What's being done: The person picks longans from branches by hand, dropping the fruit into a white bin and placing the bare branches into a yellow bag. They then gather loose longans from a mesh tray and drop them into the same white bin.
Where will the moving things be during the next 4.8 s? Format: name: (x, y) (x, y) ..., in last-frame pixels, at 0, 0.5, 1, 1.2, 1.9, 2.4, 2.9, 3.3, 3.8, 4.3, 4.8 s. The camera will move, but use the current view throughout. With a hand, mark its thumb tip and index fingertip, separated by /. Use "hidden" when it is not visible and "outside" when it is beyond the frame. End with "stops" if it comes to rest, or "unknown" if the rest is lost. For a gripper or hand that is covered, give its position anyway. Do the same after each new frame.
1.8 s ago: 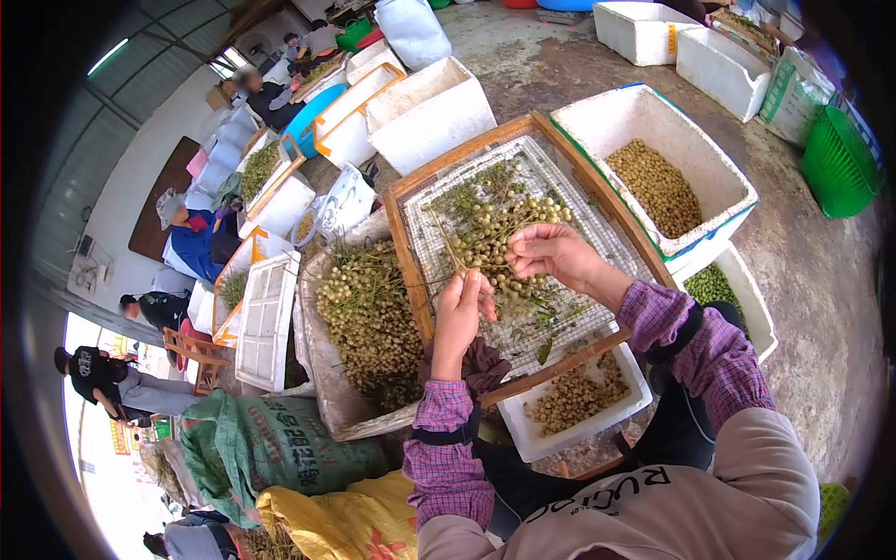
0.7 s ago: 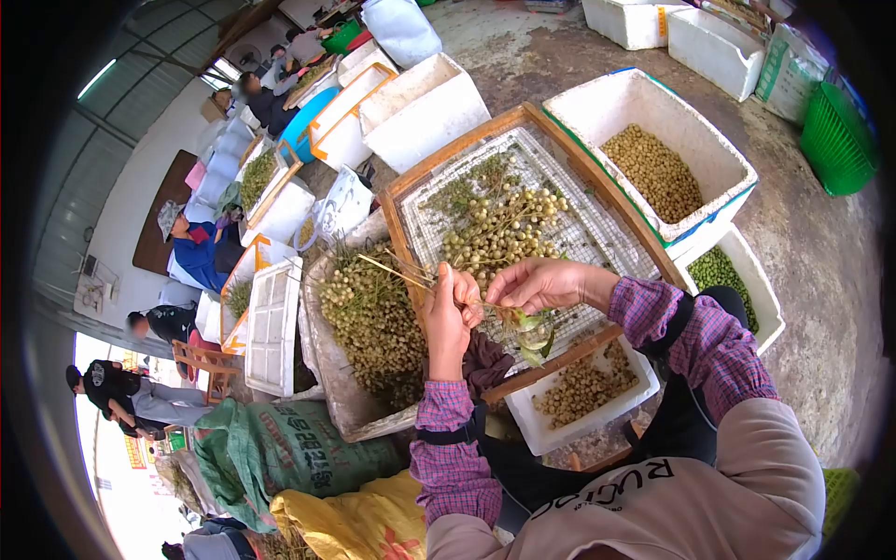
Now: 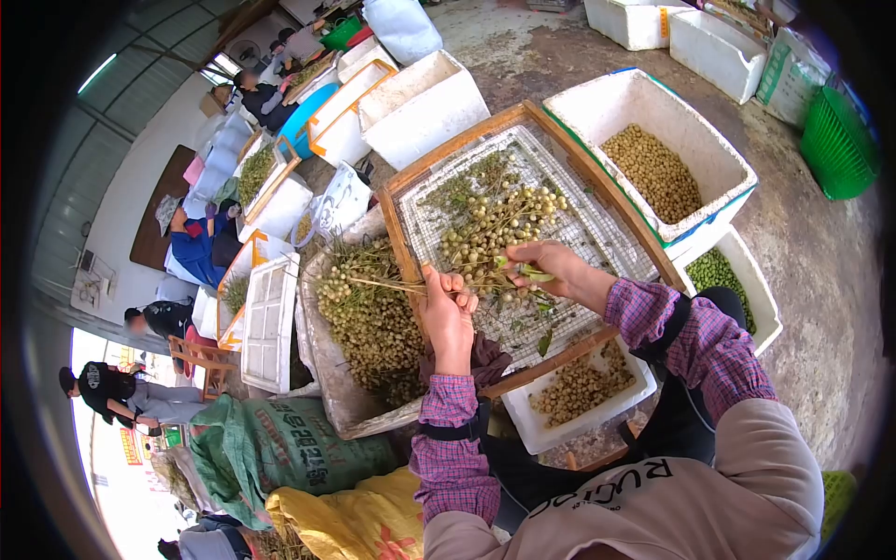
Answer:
bunch of longan branches: (434, 290) (414, 300) (413, 296) (411, 299) (420, 293) (405, 292) (495, 282) (500, 289) (479, 286) (448, 323) (428, 318)
left hand: (426, 269)/(444, 287) (410, 276)/(428, 289) (411, 272)/(427, 293) (409, 273)/(426, 294) (419, 271)/(434, 294) (407, 271)/(426, 297) (516, 281)/(513, 272) (514, 295)/(513, 296) (501, 292)/(501, 297) (464, 322)/(457, 344) (424, 297)/(431, 301)
right hand: (513, 251)/(508, 255) (499, 297)/(489, 291) (498, 286)/(518, 308) (509, 296)/(532, 319) (515, 273)/(510, 272) (526, 233)/(510, 245) (513, 243)/(496, 265) (512, 273)/(498, 289) (518, 277)/(518, 287) (514, 238)/(511, 231) (499, 232)/(505, 237)

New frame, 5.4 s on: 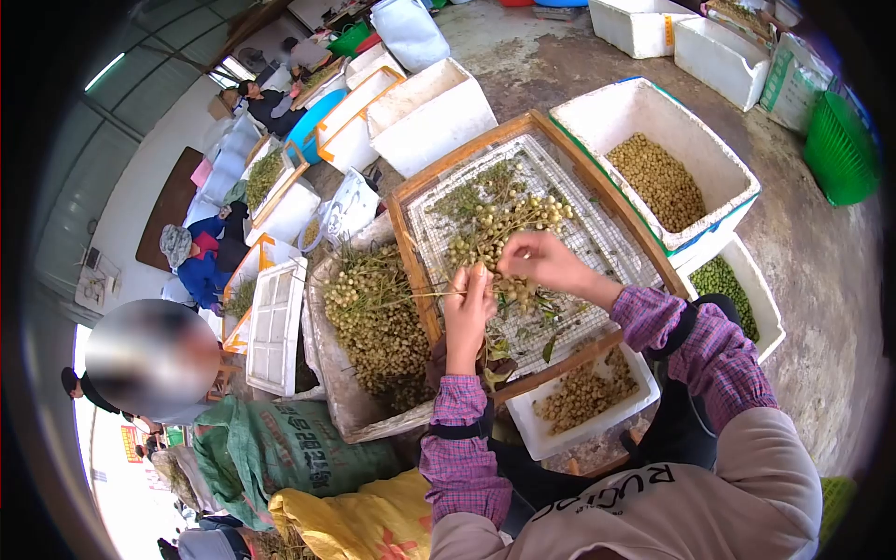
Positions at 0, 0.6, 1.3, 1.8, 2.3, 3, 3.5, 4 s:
bunch of longan branches: (469, 297) (486, 295) (471, 305) (469, 300) (490, 310) (484, 278) (459, 296) (490, 294)
handful of longans: hidden hidden hidden hidden hidden (529, 294) (536, 314) (535, 307)
left hand: (478, 267)/(486, 279) (486, 289)/(482, 280) (476, 300)/(486, 314) (492, 293)/(489, 295) (490, 301)/(494, 309) (497, 273)/(499, 284) (467, 271)/(469, 288) (502, 277)/(496, 291)
right hand: (507, 269)/(504, 265) (511, 286)/(500, 284) (499, 273)/(494, 269) (485, 289)/(495, 276) (512, 272)/(511, 279) (509, 268)/(510, 289) (517, 301)/(519, 315) (509, 292)/(515, 312)

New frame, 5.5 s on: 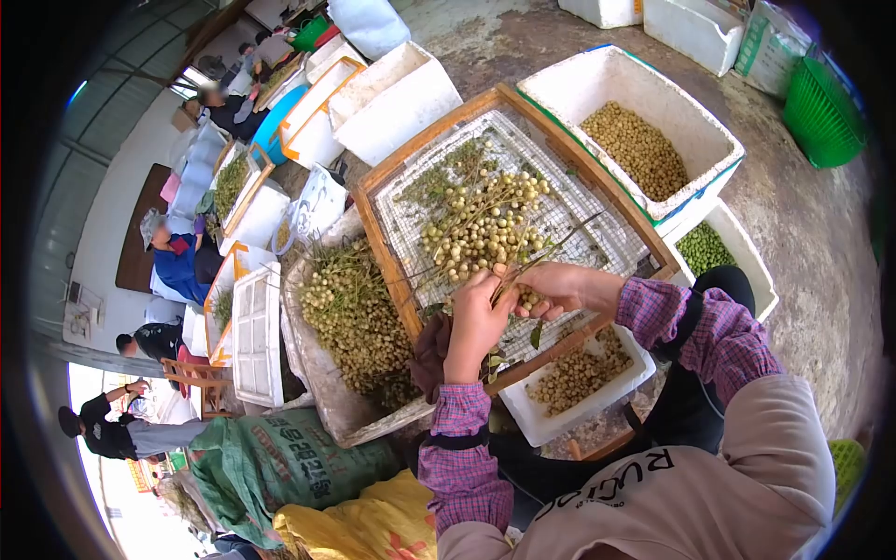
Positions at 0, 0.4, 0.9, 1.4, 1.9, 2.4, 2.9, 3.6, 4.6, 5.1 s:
bunch of longan branches: (504, 286) (479, 283) (460, 288) (524, 287) (475, 284) (513, 284) (494, 285) (451, 281) (486, 288) (492, 284)
handful of longans: (529, 300) (528, 297) (525, 288) (525, 290) (525, 293) (532, 291) (523, 287) (521, 262) (524, 275) (524, 276)
left hand: (512, 292)/(509, 284) (497, 282)/(499, 286) (482, 280)/(478, 270) (543, 294)/(530, 283) (499, 277)/(499, 279) (526, 286)/(517, 281) (504, 284)/(502, 281) (468, 276)/(470, 270) (508, 286)/(502, 280) (500, 280)/(497, 284)
right hand: (506, 279)/(515, 307) (499, 283)/(517, 304) (512, 243)/(496, 287) (514, 252)/(518, 286) (508, 260)/(506, 290) (513, 262)/(501, 268) (511, 259)/(501, 275) (518, 236)/(493, 247) (515, 252)/(499, 260) (518, 253)/(502, 263)

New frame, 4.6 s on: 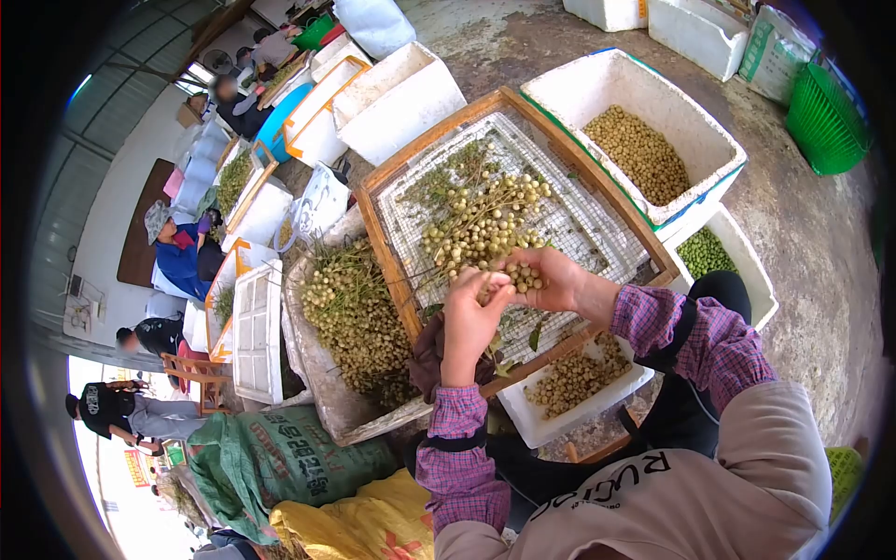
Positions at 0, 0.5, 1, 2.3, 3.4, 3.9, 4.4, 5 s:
bunch of longan branches: (486, 290) (491, 286) (524, 279) (443, 303) (451, 281) (459, 284) (470, 284) (483, 283)
left hand: (507, 288)/(501, 282) (500, 282)/(497, 286) (532, 281)/(529, 279) (461, 287)/(466, 284) (459, 268)/(473, 272) (483, 278)/(486, 277) (491, 277)/(493, 283) (508, 282)/(504, 286)
right hand: (515, 255)/(499, 262) (518, 256)/(502, 265) (520, 245)/(507, 252) (499, 276)/(496, 260) (492, 292)/(481, 265) (481, 272)/(484, 277) (495, 268)/(494, 272) (488, 258)/(501, 266)

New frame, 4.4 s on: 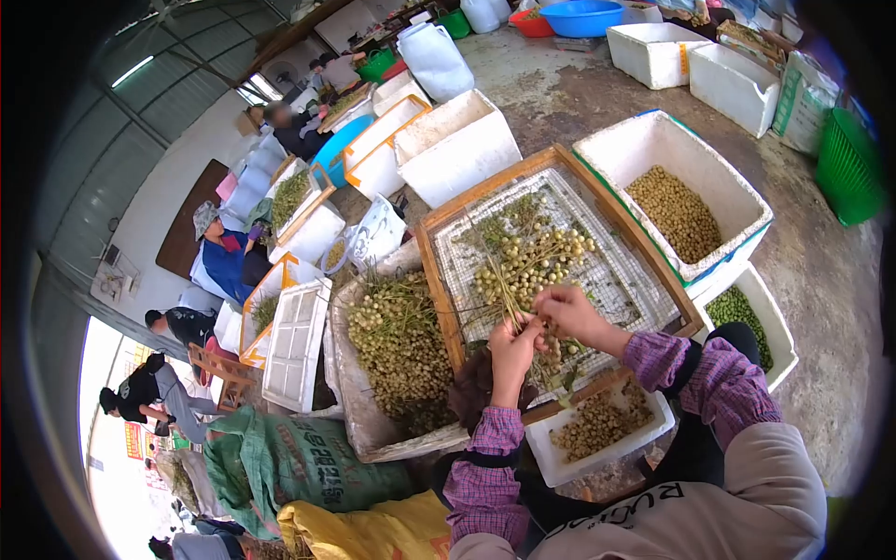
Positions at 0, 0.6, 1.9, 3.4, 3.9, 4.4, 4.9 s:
right hand: (542, 310)/(540, 314) (537, 300)/(547, 309) (540, 313)/(541, 318) (547, 302)/(542, 316) (549, 293)/(531, 305) (547, 302)/(536, 313) (556, 294)/(540, 306)

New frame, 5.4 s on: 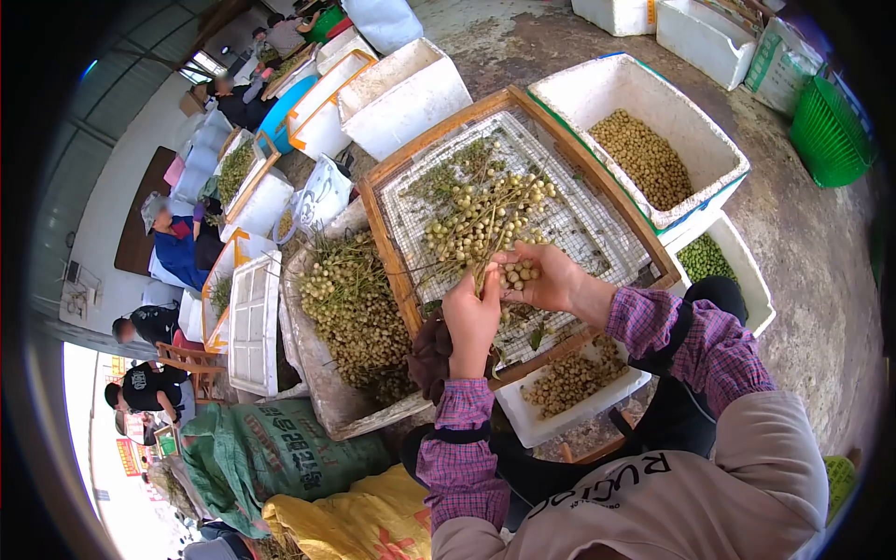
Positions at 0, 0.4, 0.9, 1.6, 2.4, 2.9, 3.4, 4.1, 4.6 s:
bunch of longan branches: (480, 283) (507, 291) (480, 283) (472, 285) (488, 287) (492, 290) (506, 285) (460, 287) (464, 286)
handful of longans: (519, 273) (521, 275) (515, 281) (516, 292) (525, 257) (526, 272) (527, 280) hidden hidden
left hand: (500, 274)/(496, 272) (519, 296)/(516, 287) (499, 275)/(494, 269) (497, 279)/(497, 281) (507, 282)/(504, 273) (509, 287)/(505, 277) (516, 285)/(510, 279) (463, 270)/(466, 270) (490, 277)/(491, 277)
right hand: (522, 244)/(500, 257) (513, 248)/(494, 267) (512, 247)/(494, 265) (498, 271)/(492, 281) (528, 228)/(501, 235) (524, 243)/(498, 252) (520, 261)/(500, 259) (521, 234)/(516, 233) (497, 267)/(500, 282)

